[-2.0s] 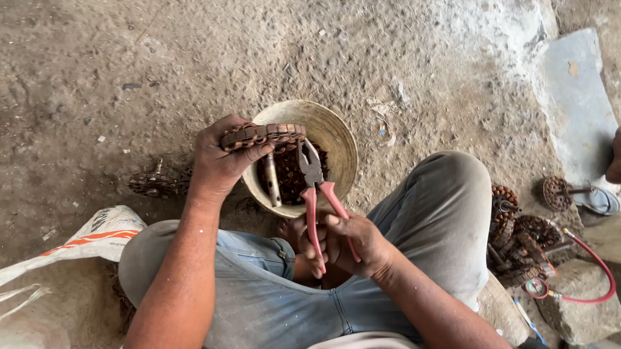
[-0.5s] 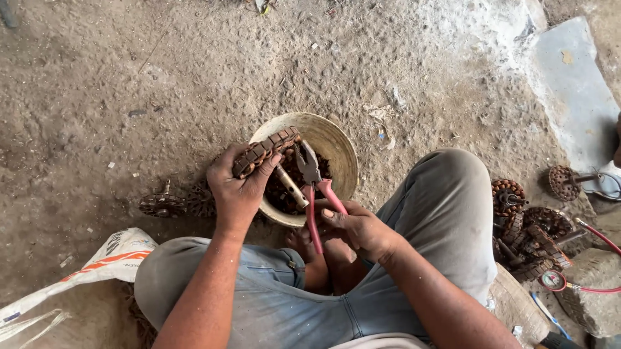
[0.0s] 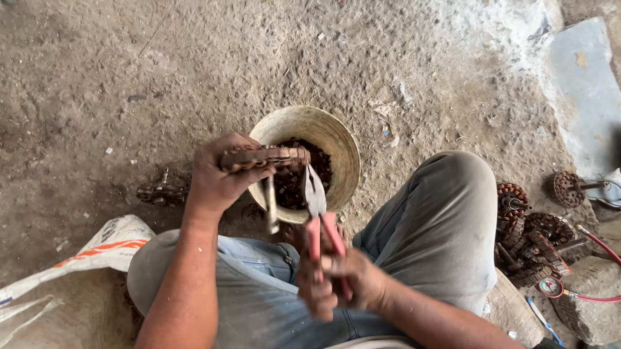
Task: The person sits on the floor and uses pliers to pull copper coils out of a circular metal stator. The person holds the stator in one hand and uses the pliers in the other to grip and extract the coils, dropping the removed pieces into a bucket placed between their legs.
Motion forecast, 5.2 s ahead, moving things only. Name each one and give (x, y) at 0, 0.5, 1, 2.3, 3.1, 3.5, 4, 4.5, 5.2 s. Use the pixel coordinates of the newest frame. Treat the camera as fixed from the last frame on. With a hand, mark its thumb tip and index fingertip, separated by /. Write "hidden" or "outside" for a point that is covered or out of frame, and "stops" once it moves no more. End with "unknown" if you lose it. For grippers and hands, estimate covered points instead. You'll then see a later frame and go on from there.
circular metal stator with shaft and copper coils: (265, 158) (272, 156) (258, 146) (257, 151) (244, 146) (256, 145) (262, 148) (264, 149) (266, 155)
red-handled pliers: (318, 213) (316, 196) (309, 192) (308, 190) (309, 195) (304, 200) (304, 198) (301, 199) (309, 208)
left hand: (274, 167)/(260, 157) (272, 147)/(268, 135) (263, 150)/(251, 138) (262, 136)/(247, 139) (237, 132)/(231, 133) (248, 134)/(239, 141) (251, 139)/(242, 136) (244, 140)/(245, 132) (263, 151)/(259, 138)
right hand: (325, 261)/(324, 278) (308, 227)/(313, 231) (318, 230)/(304, 220) (314, 211)/(328, 207) (313, 247)/(276, 233) (315, 264)/(272, 234) (322, 265)/(279, 241) (300, 248)/(276, 245) (295, 243)/(298, 245)

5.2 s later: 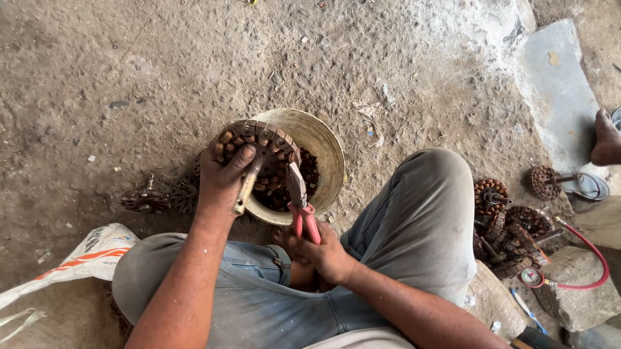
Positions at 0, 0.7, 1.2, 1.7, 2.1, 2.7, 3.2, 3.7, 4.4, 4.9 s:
circular metal stator with shaft and copper coils: (257, 152) (255, 143) (246, 141) (222, 160) (221, 158) (257, 146) (235, 150) (241, 150) (246, 167) (242, 154)
red-handled pliers: (301, 205) (299, 189) (295, 191) (264, 221) (267, 206) (305, 174) (300, 179) (293, 187) (287, 217) (296, 193)
left hand: (254, 148)/(250, 136) (241, 134)/(233, 127) (232, 144)/(223, 143) (218, 165)/(208, 157) (219, 157)/(215, 153) (248, 141)/(243, 139) (229, 141)/(218, 142) (249, 152)/(231, 156) (259, 148)/(238, 149) (226, 127)/(224, 136)
right hand: (288, 240)/(291, 242) (291, 223)/(292, 229) (302, 228)/(281, 225) (281, 252)/(268, 252) (264, 245)/(266, 241) (307, 196)/(316, 187) (308, 207)/(325, 194) (314, 215)/(290, 218) (289, 250)/(290, 231) (302, 215)/(311, 198)

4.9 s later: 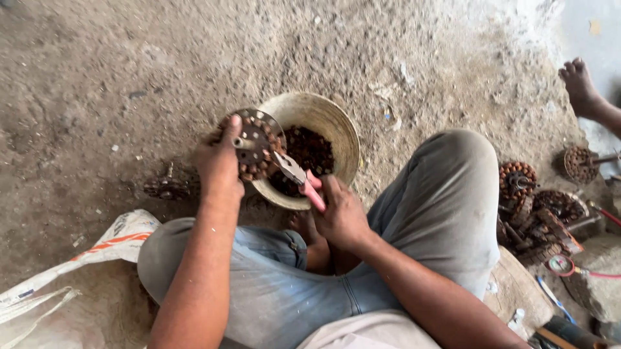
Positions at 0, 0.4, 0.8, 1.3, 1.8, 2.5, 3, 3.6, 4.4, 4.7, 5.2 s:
circular metal stator with shaft and copper coils: (250, 144) (239, 140) (252, 140) (255, 141) (262, 141) (253, 134) (247, 137) (240, 157) (230, 138) (250, 141) (274, 148)
red-handled pliers: (305, 181) (310, 186) (288, 195) (295, 191) (301, 191) (307, 176) (297, 182) (294, 247) (312, 177) (309, 175) (301, 191)
left hand: (234, 118)/(232, 127) (220, 118)/(218, 126) (232, 125)/(233, 129) (235, 128)/(236, 132) (246, 131)/(241, 131) (252, 128)/(244, 127) (240, 131)/(229, 136) (205, 144)/(228, 131) (229, 128)/(214, 139) (261, 140)/(237, 157) (291, 148)/(257, 148)
right hand: (311, 203)/(320, 187) (313, 230)/(294, 216) (311, 258)/(267, 230) (311, 249)/(271, 224) (303, 229)/(281, 242) (310, 199)/(317, 198) (305, 211)/(293, 200) (316, 268)/(318, 312) (317, 211)/(315, 184) (313, 206)/(313, 170) (292, 223)/(305, 222)

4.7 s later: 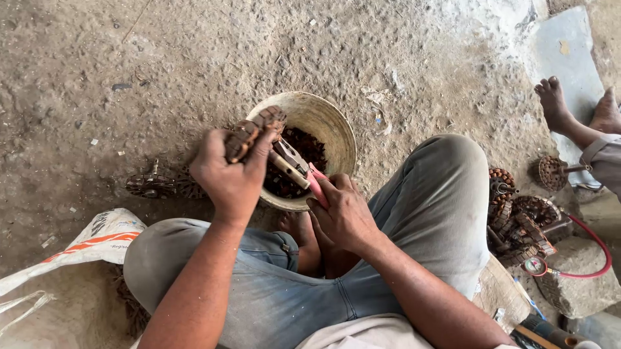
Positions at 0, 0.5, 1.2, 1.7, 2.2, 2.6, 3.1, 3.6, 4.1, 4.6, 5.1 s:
circular metal stator with shaft and copper coils: (255, 134) (280, 143) (232, 133) (250, 138) (236, 127) (247, 126) (288, 139) (233, 121) (235, 124) (241, 121) (256, 132)
red-handled pliers: (310, 173) (299, 188) (284, 212) (289, 188) (300, 187) (293, 188) (301, 191) (294, 181) (286, 197) (290, 196) (293, 203)
left hand: (268, 133)/(241, 149) (297, 143)/(263, 141) (200, 118)/(221, 109) (242, 113)/(234, 119) (220, 109)/(214, 124) (250, 111)/(234, 128) (305, 142)/(278, 138) (210, 104)/(206, 119) (205, 112)/(223, 102) (220, 116)/(224, 100) (259, 122)/(244, 110)
right hand: (312, 204)/(314, 168) (289, 220)/(302, 219) (304, 271)/(295, 266) (304, 223)/(298, 213) (306, 227)/(293, 219) (307, 231)/(295, 210) (301, 227)/(302, 218) (296, 219)/(302, 213) (314, 240)/(291, 235) (313, 221)/(298, 245) (292, 225)/(290, 218)

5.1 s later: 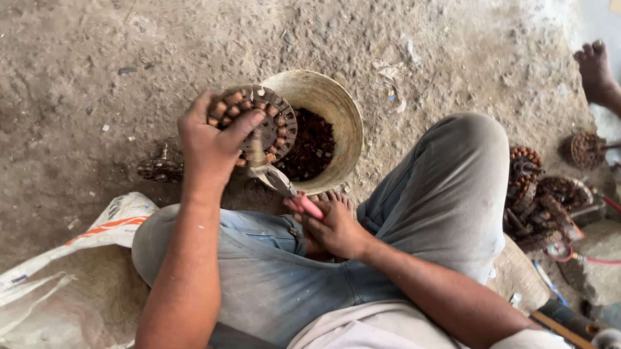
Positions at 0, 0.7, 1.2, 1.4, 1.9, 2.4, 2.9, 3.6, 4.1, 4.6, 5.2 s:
circular metal stator with shaft and copper coils: (252, 124) (240, 123) (238, 142) (257, 146) (248, 127) (258, 142) (273, 141) (236, 126) (230, 121) (235, 126) (229, 122)
red-handled pliers: (294, 196) (292, 194) (282, 231) (283, 243) (296, 200) (293, 203) (298, 201) (312, 167) (300, 183) (300, 179) (292, 182)
left hand: (255, 114)/(239, 102) (240, 109)/(225, 107) (197, 122)/(238, 118) (222, 120)/(254, 121) (238, 108)/(234, 107) (256, 130)/(248, 125) (273, 125)/(260, 120) (220, 111)/(217, 119) (221, 108)/(214, 116) (222, 111)/(216, 120) (219, 107)/(213, 113)
right hand: (293, 218)/(291, 210) (302, 216)/(289, 208) (307, 246)/(275, 246) (304, 255)/(274, 259) (298, 226)/(298, 232) (308, 227)/(298, 221) (288, 233)/(285, 226) (312, 204)/(311, 185) (301, 222)/(294, 202) (313, 215)/(289, 194) (310, 225)/(296, 207)

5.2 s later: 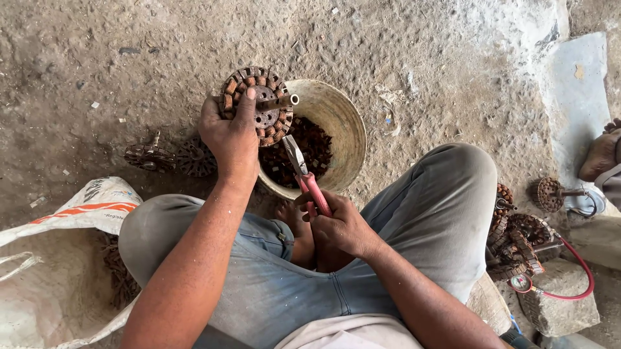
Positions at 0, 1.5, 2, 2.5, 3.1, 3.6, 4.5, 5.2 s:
circular metal stator with shaft and copper coils: (256, 106) (259, 97) (270, 100) (261, 95) (272, 95) (257, 103) (264, 98) (264, 98)
red-handled pliers: (304, 175) (310, 161) (319, 163) (297, 176) (298, 172) (294, 178) (308, 160) (308, 166)
small copper coil piece: hidden hidden (316, 109) (302, 137) hidden hidden hidden hidden
left hand: (250, 88)/(240, 94) (253, 83)/(245, 90) (251, 90)/(253, 85) (246, 85)/(242, 92) (269, 92)/(257, 98) (280, 97)/(273, 89) (260, 84)/(251, 77) (255, 90)/(247, 84)
right hand: (317, 220)/(304, 201) (314, 178)/(326, 170) (321, 219)/(298, 202) (300, 225)/(283, 198) (304, 217)/(290, 194) (297, 218)/(293, 188) (315, 181)/(321, 169) (314, 199)/(315, 185)

